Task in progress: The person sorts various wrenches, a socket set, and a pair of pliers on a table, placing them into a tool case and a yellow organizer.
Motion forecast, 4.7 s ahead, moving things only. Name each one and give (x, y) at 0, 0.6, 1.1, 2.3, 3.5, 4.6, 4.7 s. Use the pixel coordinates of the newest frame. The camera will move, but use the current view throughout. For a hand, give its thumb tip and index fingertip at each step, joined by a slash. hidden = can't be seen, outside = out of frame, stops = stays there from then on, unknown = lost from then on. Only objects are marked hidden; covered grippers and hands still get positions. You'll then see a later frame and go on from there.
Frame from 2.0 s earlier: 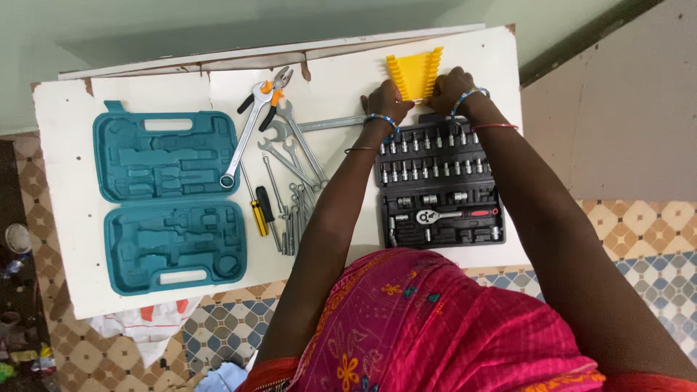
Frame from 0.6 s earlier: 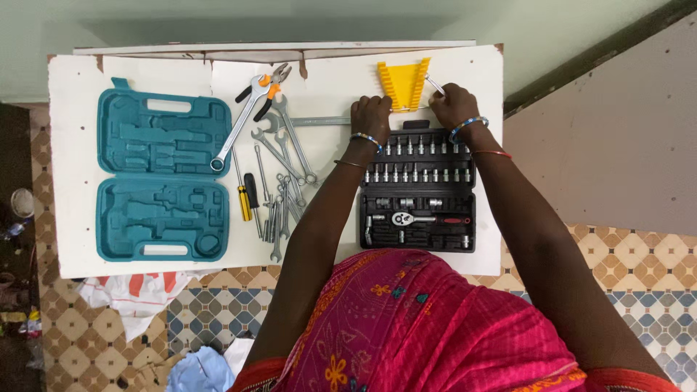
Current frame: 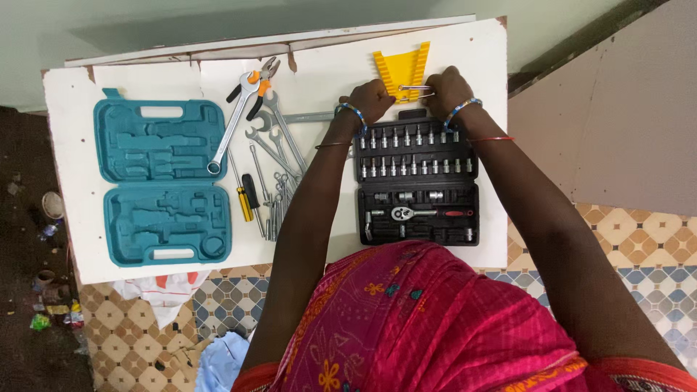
left hand: (393, 100)/(383, 99) (394, 103)/(381, 101) (394, 98)/(378, 93) (394, 92)/(382, 90) (395, 95)/(379, 94) (408, 93)/(376, 93) (408, 94)/(378, 95)
right hand: (425, 102)/(431, 92) (413, 102)/(425, 99) (409, 98)/(421, 93) (412, 95)/(423, 93) (404, 96)/(422, 93) (416, 94)/(419, 94) (416, 93)/(420, 92)

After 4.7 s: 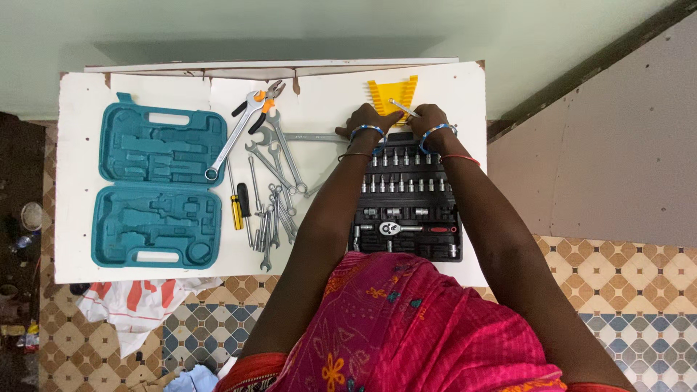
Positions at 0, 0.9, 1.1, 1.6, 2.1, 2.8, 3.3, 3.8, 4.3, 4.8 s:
small silver wrench: (405, 109) (415, 91) (411, 96) (396, 125) (393, 131) (395, 133) (397, 133) stops
small silver wrench: hidden (391, 108) (383, 109) (364, 116) (368, 123) hidden hidden hidden hidden hidden
left hand: (402, 117)/(373, 117) (383, 101)/(380, 98) (365, 96)/(365, 100) (376, 115)/(368, 108) (380, 129)/(375, 125) stops
right hand: (409, 119)/(413, 119) (415, 103)/(411, 112) (420, 105)/(410, 108) (417, 121)/(409, 118) (411, 126)/(411, 123) (416, 132)/(417, 128) stops

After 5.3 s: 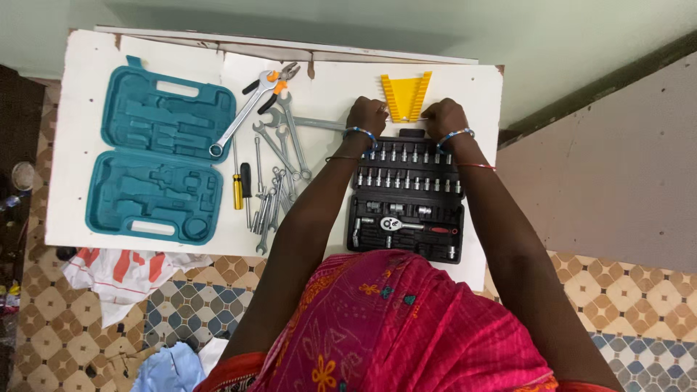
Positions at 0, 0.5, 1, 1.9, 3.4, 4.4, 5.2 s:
small silver wrench: (405, 119) (410, 137) stops
small silver wrench: hidden (380, 149) (389, 158) (402, 122) (402, 130) (413, 138) (413, 138)
left hand: (385, 117)/(383, 110) (362, 116)/(386, 112) (363, 135)/(382, 132) (383, 121)/(381, 118) (382, 126)/(382, 126) (340, 169)/(344, 163) (259, 259)/(251, 252)
right hand: (429, 118)/(425, 115) (404, 146)/(404, 140) (407, 169)/(405, 165) (425, 124)/(425, 120) (424, 129)/(425, 126) (451, 126)/(447, 119) (378, 233)/(373, 231)

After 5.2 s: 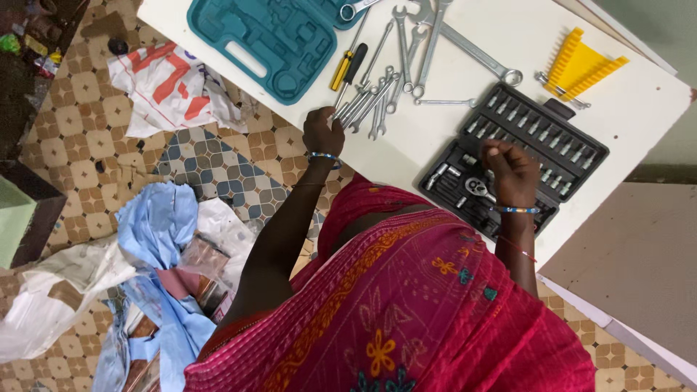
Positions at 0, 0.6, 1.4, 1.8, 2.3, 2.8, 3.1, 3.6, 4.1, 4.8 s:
slim silver combination wrench: (445, 102) (445, 102) (450, 94) (445, 101) (445, 103) (436, 109) (438, 107) (491, 91) (589, 78) (587, 71)
left hand: (337, 121)/(333, 110) (338, 140)/(332, 134) (351, 139)/(349, 131) (368, 133)/(366, 124) (420, 116)/(423, 102) (418, 116)/(419, 111) (417, 114)/(419, 110) (463, 85)/(466, 78) (558, 67)/(560, 61) (553, 61)/(558, 56)
right hand: (492, 149)/(487, 144) (465, 162)/(462, 158) (469, 98)/(466, 94) (466, 103)/(462, 96) (465, 100)/(468, 95) (461, 104)/(464, 99) (462, 104)/(461, 98) (514, 103)/(518, 100) (610, 101)/(617, 95) (615, 93)/(614, 86)

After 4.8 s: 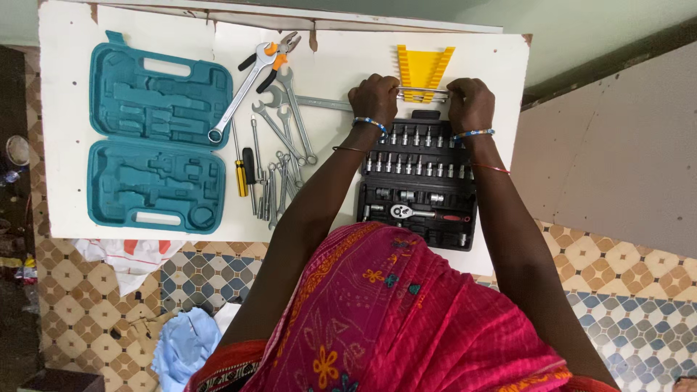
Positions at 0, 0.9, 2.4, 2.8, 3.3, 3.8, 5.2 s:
slim silver combination wrench: (423, 89) (422, 93) (420, 90) (413, 84) (354, 154) (413, 148) (429, 87)
left hand: (395, 91)/(397, 86) (395, 92)/(393, 94) (395, 87)/(391, 83) (394, 62)/(394, 57) (350, 168)/(356, 168) (396, 150)/(396, 149) (403, 85)/(404, 82)
right hand: (456, 92)/(452, 88) (456, 96)/(451, 94) (451, 96)/(447, 92) (433, 105)/(432, 97) (359, 192)/(358, 188) (429, 150)/(428, 148) (453, 90)/(455, 84)

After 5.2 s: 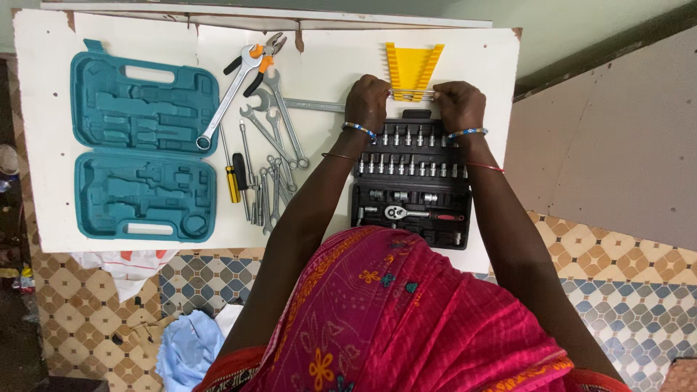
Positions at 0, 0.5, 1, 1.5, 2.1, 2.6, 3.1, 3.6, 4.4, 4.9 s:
right hand: (437, 94)/(439, 87) (437, 93)/(439, 90) (435, 94)/(438, 90) (441, 98)/(438, 88) (438, 96)/(434, 91) (435, 89)/(431, 85) (435, 89)/(431, 85) (430, 90)/(432, 88) (416, 93)/(433, 89) (411, 93)/(436, 92)

